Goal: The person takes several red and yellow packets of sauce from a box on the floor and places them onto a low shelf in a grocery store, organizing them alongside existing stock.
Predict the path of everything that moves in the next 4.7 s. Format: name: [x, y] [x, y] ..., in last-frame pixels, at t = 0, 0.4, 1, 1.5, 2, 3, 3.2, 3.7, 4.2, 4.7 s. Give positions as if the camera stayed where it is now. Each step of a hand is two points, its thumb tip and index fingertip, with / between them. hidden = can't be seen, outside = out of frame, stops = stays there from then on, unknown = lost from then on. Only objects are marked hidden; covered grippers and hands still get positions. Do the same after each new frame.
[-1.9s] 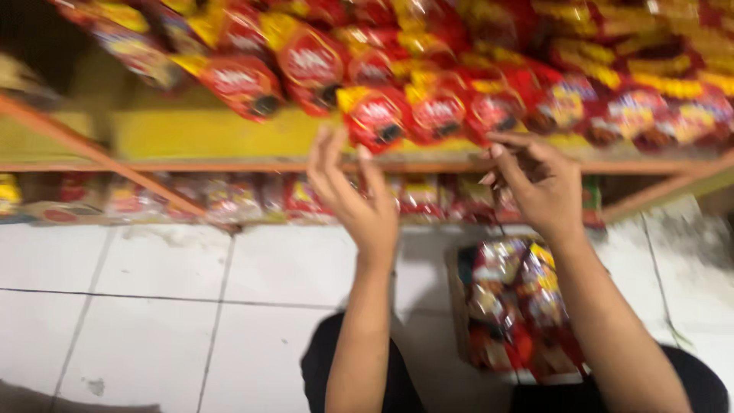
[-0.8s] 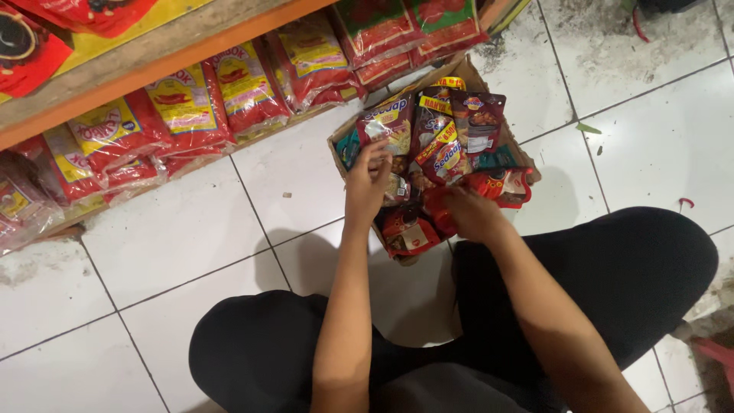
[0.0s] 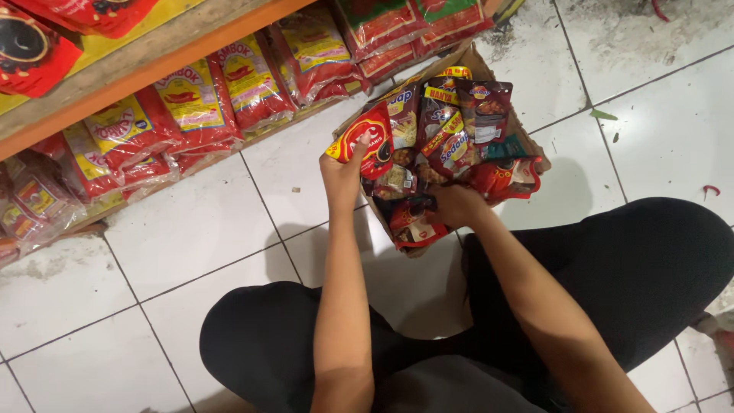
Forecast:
red ABC sauce pouch: [367, 143] [347, 136] [287, 123] outside outside outside outside outside outside outside
red ABC sauce pouch: [417, 225] [406, 189] [384, 136] [190, 63] outside outside outside outside outside outside
left hand: [367, 135]/[365, 131] [344, 130]/[344, 128] [280, 119]/[281, 114] outside outside outside outside outside outside outside
right hand: [426, 221]/[433, 196] [434, 165]/[426, 160] [400, 113]/[403, 111] outside outside outside outside outside [3, 45]/outside [88, 130]/[15, 72]

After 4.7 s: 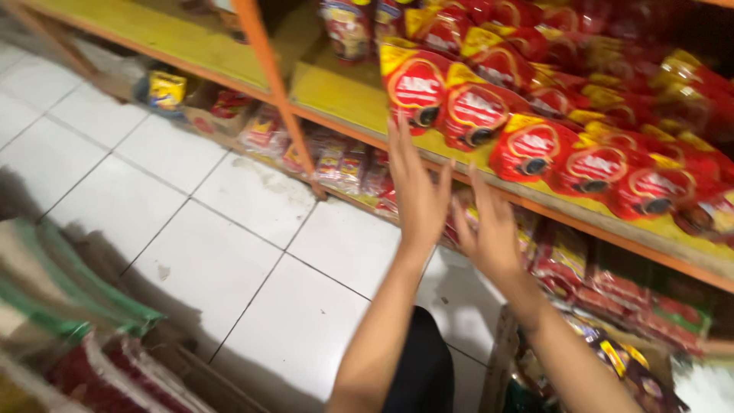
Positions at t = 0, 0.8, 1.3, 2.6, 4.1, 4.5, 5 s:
red ABC sauce pouch: outside outside outside [706, 370] hidden hidden hidden
left hand: [452, 164]/[400, 120] [629, 401]/[628, 382] outside/[628, 405] [617, 344]/[619, 321] unknown
right hand: [457, 209]/[475, 170] outside outside [706, 345]/[710, 329] unknown

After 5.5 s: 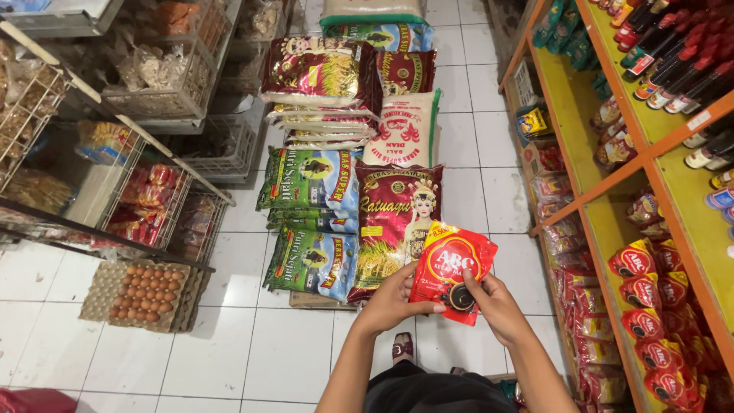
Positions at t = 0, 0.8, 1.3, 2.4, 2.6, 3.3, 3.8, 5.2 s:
red ABC sauce pouch: [453, 270] [394, 287] [381, 283] [371, 279] [361, 282] [385, 271] [484, 306] [632, 298]
left hand: [442, 312]/[438, 264] [365, 259]/[374, 259] [352, 270]/[354, 265] [332, 279]/[337, 272] [305, 276]/[317, 265] [370, 303]/[363, 281] [490, 290]/[492, 290] [629, 303]/[632, 279]
right hand: [466, 273]/[453, 274] [406, 272]/[394, 282] [372, 275]/[371, 270] [362, 279]/[358, 277] [357, 275]/[353, 277] [385, 290]/[379, 266] [507, 313]/[515, 294] [630, 312]/[652, 319]

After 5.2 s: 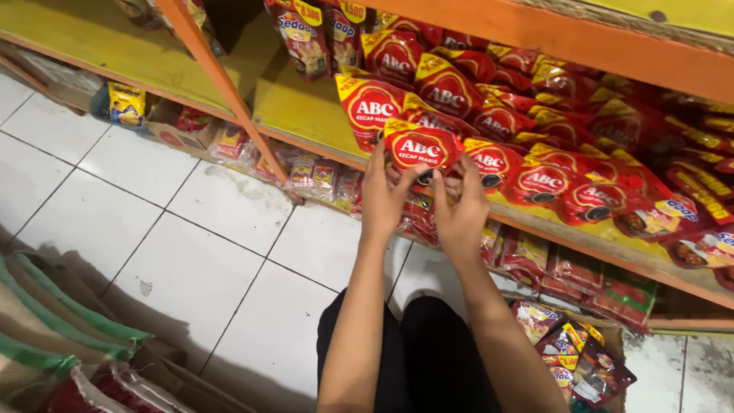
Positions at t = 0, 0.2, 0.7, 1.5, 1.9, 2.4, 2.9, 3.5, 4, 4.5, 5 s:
red ABC sauce pouch: [370, 111] [370, 111] [370, 111] [383, 108] [385, 113] [365, 139] stops
red ABC sauce pouch: [420, 153] [426, 154] [428, 142] [435, 133] [438, 141] [417, 167] stops
maroon Sedaap sauce pouch: [559, 373] [559, 373] [559, 373] [559, 373] [559, 373] [559, 373] [559, 373] [552, 403] [515, 314] [489, 274] [411, 264]
maroon Sedaap sauce pouch: [599, 374] [599, 374] [599, 374] [599, 374] [599, 374] [599, 374] [599, 374] [599, 374] [590, 396] [570, 309] [443, 267]
left hand: [424, 166]/[390, 137] [436, 186]/[385, 128] [434, 176]/[395, 135] [429, 162]/[391, 119] [389, 140]/[361, 97] [564, 343]/[562, 309] [562, 378]/[577, 376] outside/[596, 392] [556, 335]/[551, 326] [509, 297]/[510, 292] [422, 320]/[419, 289]
right hand: [437, 174]/[460, 152] [443, 182]/[469, 154] [434, 186]/[462, 155] [439, 188]/[433, 151] [436, 195]/[426, 157] [569, 329]/[596, 301] outside/[603, 390] outside/[611, 403] [613, 401]/[621, 391] [593, 308]/[592, 294] [446, 264]/[432, 262]

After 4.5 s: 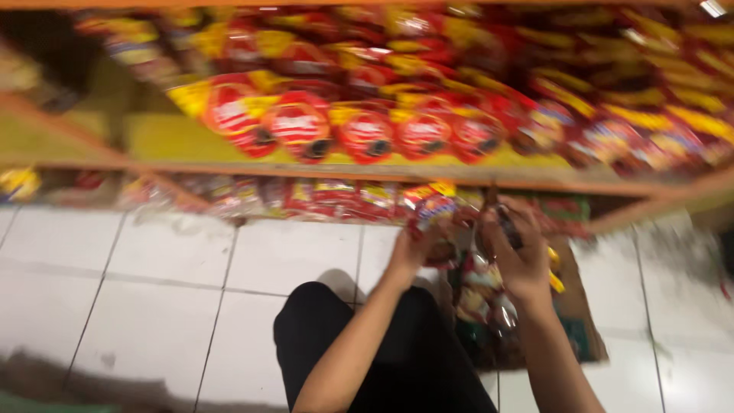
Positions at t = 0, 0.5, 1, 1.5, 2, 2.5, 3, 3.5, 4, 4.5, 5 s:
maroon Sedaap sauce pouch: [431, 216] [336, 232] [178, 241] [134, 212] [140, 207] [138, 191] [162, 139] [179, 116] [182, 98] [157, 104] [157, 104]
maroon Sedaap sauce pouch: [495, 224] [351, 222] [168, 219] [134, 142] [136, 112] [106, 104] [10, 78] [10, 78] [10, 78] [10, 78] hidden
left hand: [437, 230]/[440, 225] [343, 274]/[334, 246] [188, 228]/[176, 208] [133, 204]/[137, 195] [146, 198]/[144, 192] [150, 187]/[147, 177] [175, 138]/[172, 128] [221, 138]/[178, 119] [224, 123]/[147, 88] [203, 126]/[150, 100] [323, 212]/[301, 193]
right hand: [493, 215]/[492, 203] [343, 215]/[334, 217] [210, 175]/[207, 160] [192, 127]/[198, 129] [206, 155]/[223, 114] [209, 154]/[186, 130] [223, 166]/[203, 140] [214, 179]/[203, 155] [214, 181]/[202, 164] [237, 174]/[231, 149] [320, 205]/[312, 178]

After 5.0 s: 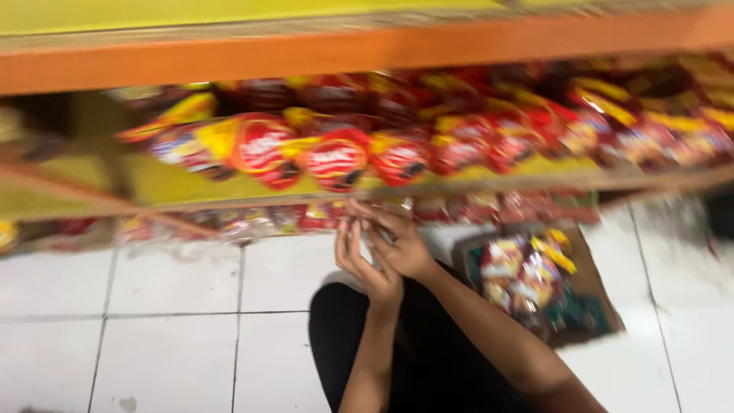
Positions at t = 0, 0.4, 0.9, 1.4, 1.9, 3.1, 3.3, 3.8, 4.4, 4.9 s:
maroon Sedaap sauce pouch: hidden [528, 307] [528, 307] [553, 316] [566, 320] [530, 276] [524, 270] [390, 239] [245, 237] [167, 299]
maroon Sedaap sauce pouch: hidden hidden hidden hidden hidden [607, 329] [599, 315] [428, 300] [296, 285] [271, 260]
left hand: [376, 235]/[351, 220] [539, 304]/[542, 268] [532, 295]/[536, 271] [570, 309]/[563, 278] [571, 301]/[560, 284] [520, 274]/[526, 272] [509, 274]/[518, 267] [369, 258]/[378, 250] [218, 272]/[238, 268] [137, 337]/[162, 313]
right hand: [369, 228]/[358, 202] [572, 308]/[572, 293] [534, 314]/[540, 293] [583, 338]/[578, 324] [610, 342]/[593, 336] [630, 336]/[633, 324] [621, 327]/[614, 321] [428, 276]/[423, 269] [275, 250]/[289, 250] [278, 259]/[258, 248]

